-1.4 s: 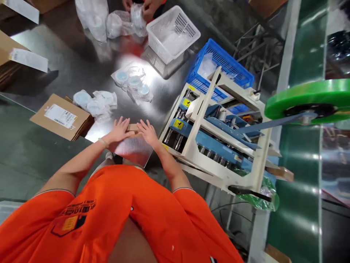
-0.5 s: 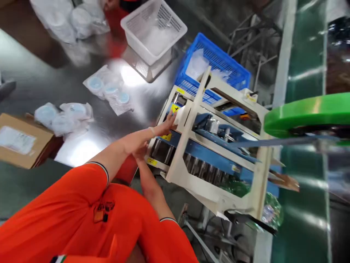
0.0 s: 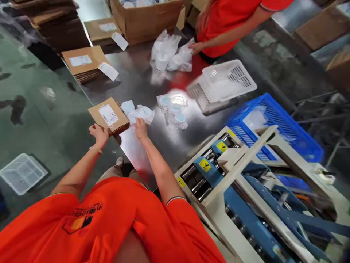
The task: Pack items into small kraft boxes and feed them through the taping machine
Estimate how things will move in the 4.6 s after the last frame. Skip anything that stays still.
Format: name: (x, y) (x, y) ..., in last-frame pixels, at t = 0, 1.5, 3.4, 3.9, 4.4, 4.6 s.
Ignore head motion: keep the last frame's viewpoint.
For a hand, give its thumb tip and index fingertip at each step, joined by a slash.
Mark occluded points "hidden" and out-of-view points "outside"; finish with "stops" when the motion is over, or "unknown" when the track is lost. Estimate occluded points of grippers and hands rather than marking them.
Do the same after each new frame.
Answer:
small kraft box: (108, 115) (165, 149) (143, 141) (155, 152) (159, 149) (157, 149)
bagged round blue-and-white item: (145, 113) (145, 113) hidden (158, 146) (159, 149) (157, 150)
left hand: (107, 128)/(101, 124) (177, 142)/(176, 139) (136, 149)/(142, 134) (157, 156)/(160, 139) (155, 154)/(155, 149) (155, 156)/(157, 148)
right hand: (136, 125)/(135, 120) (157, 151)/(154, 148) unknown

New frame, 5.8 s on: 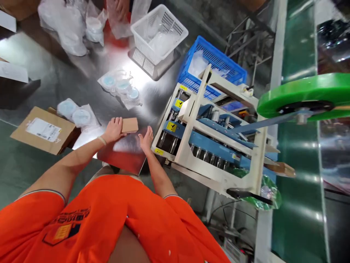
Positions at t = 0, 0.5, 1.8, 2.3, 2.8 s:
small kraft box: (129, 126) (180, 113) hidden hidden hidden
small kraft box: (44, 130) (44, 130) (119, 142) (115, 139) (110, 139)
left hand: (131, 133)/(124, 119) (183, 125)/(184, 108) (113, 138)/(112, 143) unknown
right hand: (137, 133)/(144, 126) (138, 140)/(137, 136) (128, 138)/(128, 139) (110, 149)/(109, 146) (109, 136)/(114, 139)

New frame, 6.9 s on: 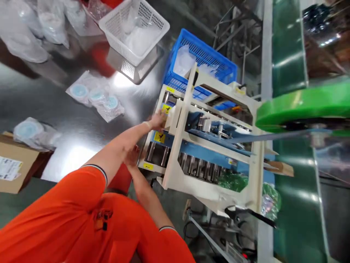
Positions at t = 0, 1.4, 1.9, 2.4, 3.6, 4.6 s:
small kraft box: (11, 167) outside (44, 174) (95, 182) (104, 169) (98, 178)
left hand: (161, 129)/(163, 116) (26, 172)/(21, 161) (50, 175)/(44, 163) unknown
right hand: (123, 149)/(127, 144) (42, 150)/(40, 146) (81, 158)/(84, 155) (116, 171)/(112, 165) (108, 172)/(107, 166) (102, 166)/(107, 170)

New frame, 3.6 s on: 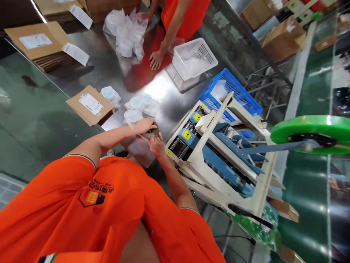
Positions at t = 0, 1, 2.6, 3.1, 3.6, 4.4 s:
small kraft box: (151, 134) (150, 135) (134, 133) (146, 135) (149, 128) (145, 130)
bagged round blue-and-white item: (133, 116) (133, 116) (130, 116) (143, 133) (149, 131) (147, 130)
left hand: (155, 127)/(152, 126) (145, 130)/(144, 132) (127, 141)/(132, 126) (146, 137)/(144, 126) (145, 136)/(147, 132) unknown
right hand: (146, 141)/(145, 137) (150, 131)/(148, 137) (129, 118)/(134, 113) (145, 137)/(142, 135) (154, 129)/(153, 126) (150, 135)/(148, 135)

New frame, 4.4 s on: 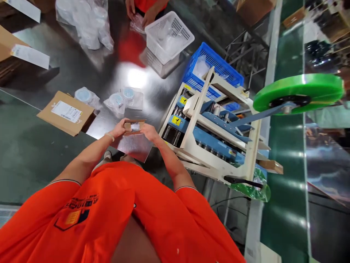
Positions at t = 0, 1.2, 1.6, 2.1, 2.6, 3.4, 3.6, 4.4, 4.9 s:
small kraft box: (66, 113) (66, 113) (66, 113) (71, 114) (124, 130) (118, 129) (120, 130) (120, 123) (124, 129)
right hand: (140, 131)/(138, 132) (149, 132)/(150, 129) (141, 123)/(139, 121) (95, 109)/(95, 108) (139, 127)/(138, 129) (120, 126)/(119, 131) (119, 127)/(120, 133) (122, 125)/(127, 117) (114, 97)/(115, 95)

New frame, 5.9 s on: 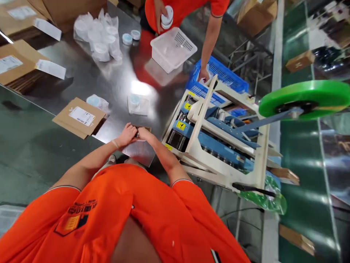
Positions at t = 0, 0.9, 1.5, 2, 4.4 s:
small kraft box: (141, 133) (140, 134) (140, 135) (152, 121) hidden
left hand: (139, 139)/(137, 135) (137, 137)/(138, 129) (140, 143)/(137, 127) (151, 125)/(147, 114) (93, 133)/(88, 131)
right hand: (135, 134)/(136, 136) (147, 139)/(145, 141) (141, 141)/(143, 129) (150, 133)/(160, 127) (97, 113)/(100, 112)

